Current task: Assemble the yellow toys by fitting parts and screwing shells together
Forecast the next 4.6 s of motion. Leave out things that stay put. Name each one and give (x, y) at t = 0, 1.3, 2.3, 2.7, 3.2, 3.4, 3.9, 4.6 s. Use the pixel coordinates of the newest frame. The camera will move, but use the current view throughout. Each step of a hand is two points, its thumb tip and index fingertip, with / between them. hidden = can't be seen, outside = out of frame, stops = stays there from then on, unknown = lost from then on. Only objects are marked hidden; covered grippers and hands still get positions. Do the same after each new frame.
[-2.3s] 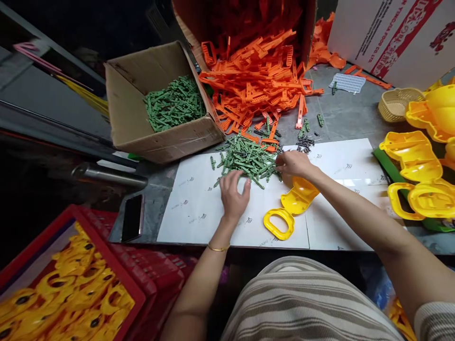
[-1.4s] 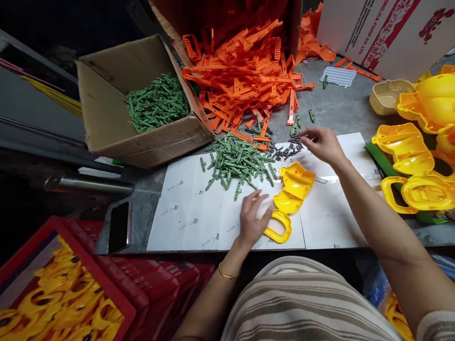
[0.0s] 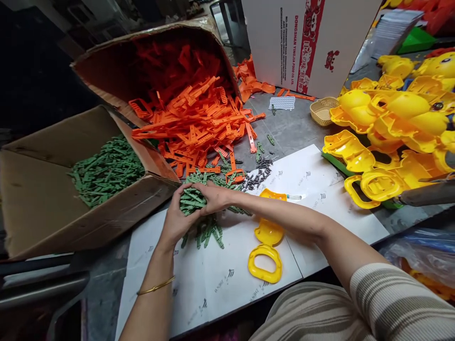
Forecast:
yellow toy shell with loop handle: (269, 232) (274, 230) (285, 232) (286, 233) (286, 233) (286, 233) (286, 237) (286, 239)
handful of green plastic pieces: (193, 199) (286, 163) stops
small green plastic piece: hidden hidden hidden (275, 190) (263, 198) (263, 200) (262, 203) (268, 201)
small green plastic piece: hidden hidden (301, 184) (291, 188) (283, 194) (286, 193) (280, 196) (280, 199)
left hand: (204, 205)/(192, 185) (270, 213)/(261, 199) (276, 210)/(264, 197) (288, 186)/(290, 189) (267, 196)/(267, 196) (270, 199)/(269, 197) (269, 202)/(269, 199) (272, 204)/(274, 202)
right hand: (201, 215)/(189, 187) (296, 170)/(293, 167) (299, 182)/(302, 178) (289, 195)/(288, 193) (284, 194)/(283, 193) (284, 195)/(282, 193) (281, 199)/(278, 198) (282, 202)/(279, 202)

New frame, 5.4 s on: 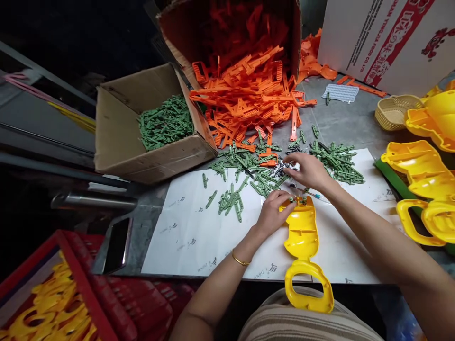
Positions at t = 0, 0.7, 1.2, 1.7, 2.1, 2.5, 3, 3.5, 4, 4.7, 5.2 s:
small green plastic piece: (292, 199) (292, 211) stops
orange lever with ribbed handle: (269, 149) (280, 140) (290, 206) (341, 240) (320, 243) (321, 243) (319, 247) (310, 249) (312, 251) (307, 260) (307, 260)
left hand: (294, 203)/(295, 199) (261, 168)/(269, 170) (254, 170)/(268, 169) (295, 211)/(294, 189) (292, 211)/(294, 201) (293, 212)/(293, 205) (294, 214)/(292, 208) (298, 216)/(293, 210) (300, 214)/(292, 207) (296, 216)/(286, 204) (298, 219)/(292, 207)
right hand: (286, 171)/(284, 164) (295, 154)/(296, 152) (318, 223)/(315, 220) (332, 238)/(327, 218) (312, 237)/(307, 225) (312, 235)/(309, 223) (307, 238)/(305, 224) (309, 259)/(306, 245) (310, 251)/(307, 232) (316, 234)/(315, 232) (294, 170)/(291, 170)

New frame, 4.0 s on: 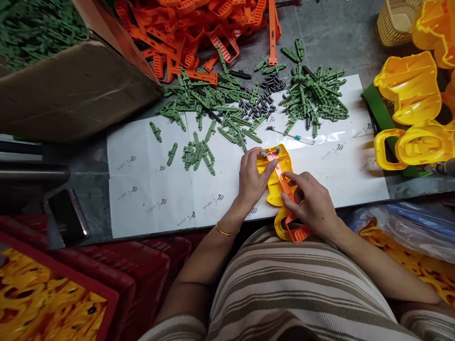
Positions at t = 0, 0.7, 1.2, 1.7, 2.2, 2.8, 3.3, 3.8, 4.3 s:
orange lever with ribbed handle: (287, 192) (282, 201) stops
small black spring: hidden hidden hidden (277, 106) (289, 156) (278, 180) (273, 177) (265, 177) (262, 175)
left hand: (276, 160)/(267, 154) (272, 162)/(260, 151) (274, 165)/(267, 154) (272, 168)/(264, 158) (267, 169)/(262, 160) (266, 170)/(261, 163) (265, 174)/(260, 163) (264, 181)/(258, 169) (265, 184)/(261, 167)
right hand: (286, 193)/(282, 176) (291, 176)/(290, 175) (269, 110)/(265, 112) (280, 107)/(273, 104) (289, 158)/(287, 153) (278, 183)/(276, 179) (274, 180)/(268, 178) (270, 179)/(267, 180) (272, 176)/(265, 177)

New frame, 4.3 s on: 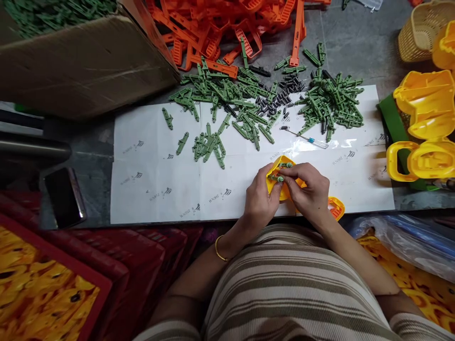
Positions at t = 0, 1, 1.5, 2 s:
yellow toy shell with loop handle: (289, 188) (277, 167) (274, 161) hidden
left hand: (276, 182)/(274, 165) (216, 180)/(211, 166) outside (90, 340)/outside

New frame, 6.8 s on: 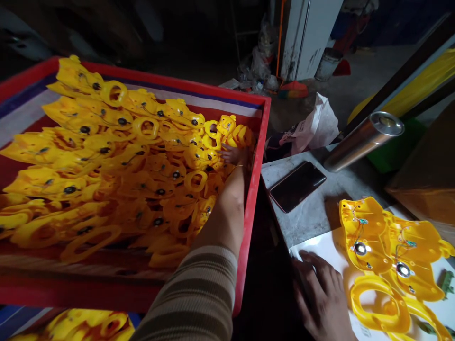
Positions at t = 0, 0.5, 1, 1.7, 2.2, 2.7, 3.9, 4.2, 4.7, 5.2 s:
pair of wired yellow shells: (391, 265) (391, 265) (391, 265) (391, 265) (391, 265) (391, 265) (391, 265) (391, 265) (341, 286) (326, 272)
stack of wired yellow shells: hidden (229, 132) (226, 131) (230, 132) (221, 128) (189, 115) (371, 237) (370, 246) (379, 247) (394, 248)
wired yellow shell: hidden hidden hidden hidden hidden hidden hidden (393, 193) (331, 183) (331, 183)
right hand: (302, 282)/(295, 261) (301, 280)/(294, 260) (301, 280)/(294, 260) (302, 281)/(293, 260) (302, 280)/(292, 259) (301, 280)/(293, 264) outside outside outside outside

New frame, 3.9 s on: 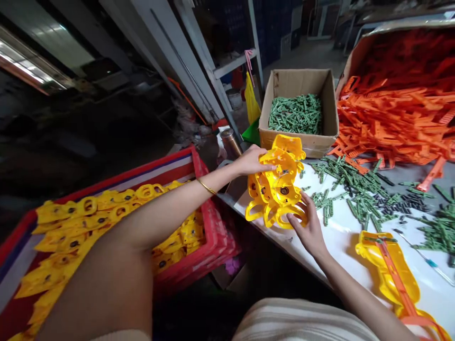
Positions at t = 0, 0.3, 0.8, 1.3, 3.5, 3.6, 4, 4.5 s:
pair of wired yellow shells: (262, 196) (262, 196) (258, 208) (254, 209) (249, 214) (248, 214) (221, 200) (221, 200)
stack of wired yellow shells: (283, 178) (291, 183) (296, 180) (303, 175) (294, 172) stops
wired yellow shell: hidden (265, 152) (245, 167) stops
stack of wired yellow shells: hidden hidden hidden hidden hidden (182, 236) (130, 214) (254, 166)
left hand: (275, 169)/(267, 164) (268, 162)/(266, 153) (245, 188)/(246, 182) (248, 213)/(234, 197) unknown
right hand: (290, 212)/(298, 192) (295, 204)/(296, 199) (294, 198)/(299, 186) (293, 196)/(311, 178) (258, 257)/(253, 253) (261, 256)/(255, 253) (207, 229)/(201, 202) (258, 176)/(263, 165)

